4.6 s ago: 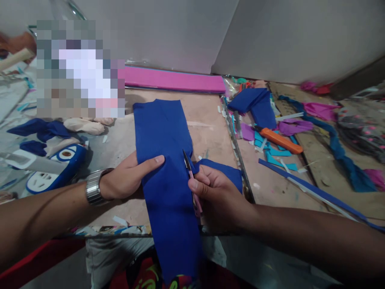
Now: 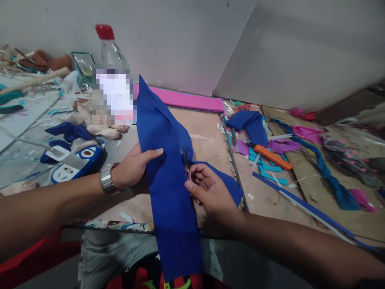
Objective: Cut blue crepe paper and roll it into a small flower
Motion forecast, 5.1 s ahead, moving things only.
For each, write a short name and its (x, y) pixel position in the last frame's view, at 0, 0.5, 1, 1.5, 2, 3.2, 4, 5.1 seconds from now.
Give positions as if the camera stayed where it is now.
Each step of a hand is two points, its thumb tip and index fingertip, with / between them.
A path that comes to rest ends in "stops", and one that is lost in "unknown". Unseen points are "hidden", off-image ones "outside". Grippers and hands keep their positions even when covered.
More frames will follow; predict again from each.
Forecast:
blue crepe paper sheet: (168, 173) (174, 134) (176, 142) (169, 151) (168, 156) (171, 147) (170, 153) (173, 156)
pink-handled thread snips: (188, 173) (191, 178) (190, 173) (185, 186) (187, 185) (192, 179) (193, 178) (196, 173)
left hand: (167, 148)/(169, 138) (178, 132)/(175, 118) (182, 119)/(189, 88) (185, 134)/(179, 80) (186, 145)/(177, 90) (181, 158)/(177, 88) (185, 153)/(172, 92) (187, 157)/(177, 98)
right hand: (183, 181)/(190, 173) (181, 187)/(185, 174) (183, 180)/(182, 176) (181, 194)/(179, 195) (183, 195)/(176, 187) (191, 188)/(181, 186) (188, 186)/(184, 185) (192, 181)/(188, 186)

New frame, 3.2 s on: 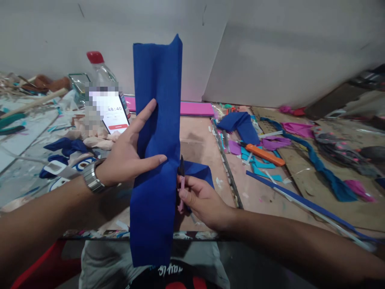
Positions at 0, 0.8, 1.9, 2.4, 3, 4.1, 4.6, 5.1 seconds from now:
blue crepe paper sheet: (158, 153) (158, 159) (160, 161) (160, 161) (158, 161) (159, 163) stops
pink-handled thread snips: (182, 181) (183, 181) (185, 176) (185, 175) (184, 176) (183, 176) (184, 175) (185, 173)
left hand: (169, 162)/(158, 100) (172, 157)/(155, 104) (174, 161)/(160, 109) (174, 161)/(161, 109) (165, 145)/(160, 122) (169, 151)/(162, 115) (171, 155)/(163, 116) (171, 155)/(164, 119)
right hand: (178, 190)/(173, 190) (177, 188)/(176, 189) (181, 184)/(179, 189) (180, 181)/(181, 191) (182, 183)/(178, 187) (177, 184)/(173, 184) (180, 183)/(176, 183) (180, 180)/(176, 182)

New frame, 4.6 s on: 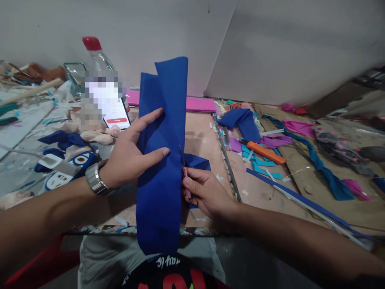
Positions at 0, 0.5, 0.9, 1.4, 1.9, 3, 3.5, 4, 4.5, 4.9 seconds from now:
blue crepe paper sheet: (161, 161) (161, 161) (156, 160) (150, 160) (146, 161) (146, 177) (142, 176) (141, 174) (134, 170) (135, 169)
pink-handled thread snips: (185, 171) (186, 170) (185, 172) (181, 174) (178, 180) (179, 185) (178, 186) (181, 179) (187, 186) (180, 187)
left hand: (172, 151)/(165, 110) (173, 151)/(166, 112) (164, 132)/(148, 109) (156, 127)/(141, 94) (141, 97)/(135, 72) (156, 104)/(156, 98) (144, 115)/(139, 103) (141, 113)/(144, 110) (130, 116)/(143, 97) (121, 113)/(135, 86)
right hand: (181, 179)/(177, 180) (182, 176)/(177, 178) (181, 177)/(175, 175) (175, 181)/(169, 174) (172, 186)/(166, 179) (172, 191)/(169, 184) (172, 191)/(169, 190) (176, 178)/(171, 187) (181, 190)/(179, 188) (173, 196)/(172, 190)

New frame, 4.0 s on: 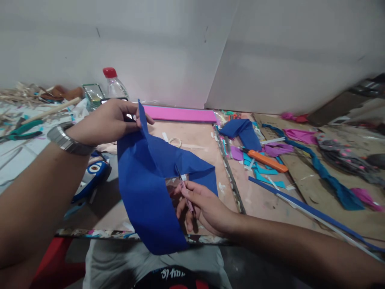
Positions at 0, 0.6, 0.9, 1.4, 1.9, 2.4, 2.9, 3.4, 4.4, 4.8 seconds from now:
blue crepe paper sheet: (147, 181) (142, 177) (143, 176) (140, 168) stops
pink-handled thread snips: (183, 186) (189, 193) (183, 194) (176, 201) (172, 191) (172, 190) (172, 188) (170, 185) (168, 181) (167, 179)
left hand: (149, 127)/(150, 124) (139, 131)/(150, 114) (133, 129)/(144, 106) (133, 129)/(145, 105) (131, 129)/(143, 103) (131, 128)/(144, 101) (131, 127)/(145, 100) (131, 126)/(148, 98) (128, 124)/(144, 94) (127, 123)/(144, 94)
right hand: (179, 185)/(175, 194) (184, 196)/(182, 195) (177, 202)/(176, 197) (171, 209)/(170, 210) (170, 198)/(167, 203) (170, 197)/(173, 207) (171, 197)/(176, 208) (168, 195)/(163, 194) (166, 192)/(161, 192) (162, 189)/(158, 180)

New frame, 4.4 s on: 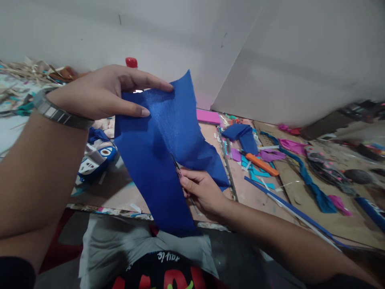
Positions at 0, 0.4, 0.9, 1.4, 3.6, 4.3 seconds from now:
blue crepe paper sheet: (159, 154) (159, 154) (157, 154) (157, 153) (150, 165) (153, 166)
pink-handled thread snips: (178, 170) (177, 169) (176, 166) (175, 163) (172, 148) (172, 144)
left hand: (153, 112)/(169, 88) (154, 112)/(169, 88) (154, 110)/(168, 85) (153, 112)/(170, 84) (159, 125)/(184, 100) (161, 130)/(186, 103)
right hand: (178, 178)/(169, 179) (175, 176)/(167, 169) (173, 174)/(166, 171) (171, 172)/(170, 177) (169, 150)/(162, 147) (169, 147)/(161, 144)

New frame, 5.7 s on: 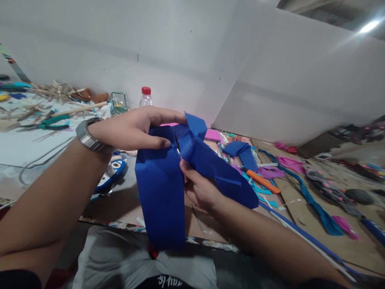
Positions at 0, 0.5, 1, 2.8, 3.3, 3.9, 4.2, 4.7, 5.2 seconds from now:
blue crepe paper sheet: (164, 181) (163, 181) (161, 180) hidden (136, 179) (133, 170) (154, 169) (158, 164) (153, 165)
pink-handled thread snips: (181, 157) (181, 156) (181, 156) hidden (184, 137) stops
blue crepe paper strip: hidden hidden hidden (264, 21) (194, 131) stops
left hand: (173, 147)/(194, 128) (174, 146)/(196, 125) (173, 145)/(196, 119) unknown
right hand: (180, 159)/(171, 160) (178, 160)/(172, 159) (180, 161)/(172, 160) (230, 82)/(235, 75) (180, 138)/(184, 131) (135, 169)/(137, 167) (156, 168)/(153, 170) (193, 180)/(189, 179) (196, 179)/(198, 179)

